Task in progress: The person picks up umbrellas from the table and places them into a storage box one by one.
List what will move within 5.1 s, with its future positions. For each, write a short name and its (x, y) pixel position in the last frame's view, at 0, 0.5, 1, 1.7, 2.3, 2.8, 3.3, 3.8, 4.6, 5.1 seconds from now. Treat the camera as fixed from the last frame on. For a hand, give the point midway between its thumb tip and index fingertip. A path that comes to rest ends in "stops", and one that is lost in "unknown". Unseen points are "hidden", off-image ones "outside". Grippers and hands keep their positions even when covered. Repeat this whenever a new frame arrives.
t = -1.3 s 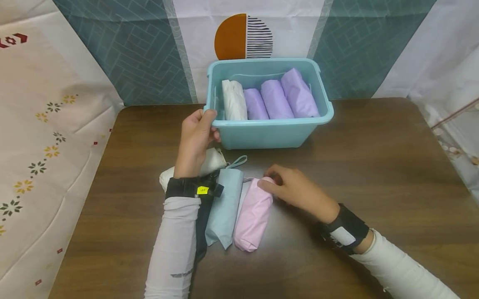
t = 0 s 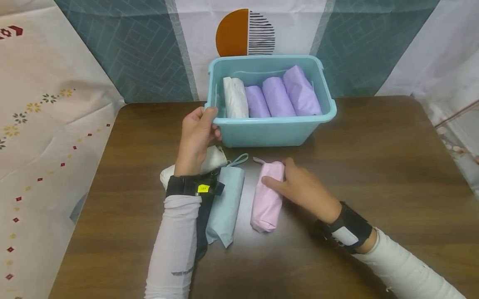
pink folded umbrella: (268, 197) (275, 189) (281, 185) (298, 175) (312, 172) (315, 174) (315, 173) (317, 167) (322, 139) (320, 104)
right hand: (272, 172) (272, 163) (275, 162) (293, 160) (310, 163) (304, 170) (303, 165) (309, 153) (311, 119) (307, 86)

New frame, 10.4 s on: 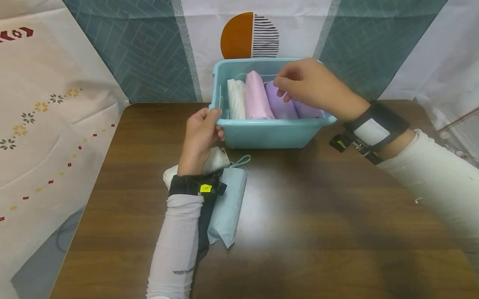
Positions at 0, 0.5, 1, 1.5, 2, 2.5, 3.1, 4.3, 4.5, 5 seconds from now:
left hand: (217, 115) (216, 116) (216, 116) (216, 115) (216, 115) (216, 115) (216, 115) (207, 116) (199, 121) (195, 143)
right hand: (275, 84) (310, 81) (350, 90) (351, 112) (342, 118) (326, 116) stops

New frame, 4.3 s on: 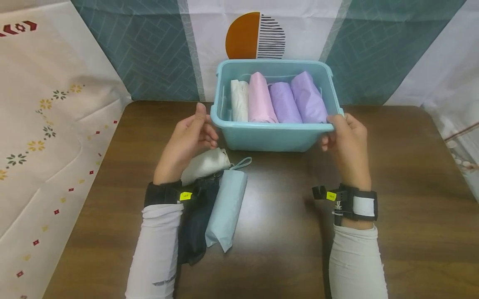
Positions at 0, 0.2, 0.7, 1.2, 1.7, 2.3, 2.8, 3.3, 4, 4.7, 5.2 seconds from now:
cream folded umbrella with strap: (201, 167) (201, 167) (201, 167) (201, 167) (196, 166) (171, 146) (167, 143) (168, 123) (173, 126) (174, 127) (166, 132)
left hand: (209, 118) (201, 122) (196, 144) (214, 158) (206, 154) (174, 131) (166, 130) (164, 126) (169, 126) (177, 125) (170, 122)

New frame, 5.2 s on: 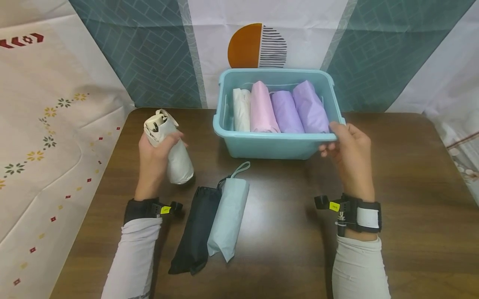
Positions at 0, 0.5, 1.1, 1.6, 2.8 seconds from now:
cream folded umbrella with strap: (171, 149) (175, 154) (176, 154) (179, 142) hidden
left hand: (173, 130) (175, 134) (178, 133) (184, 120) unknown

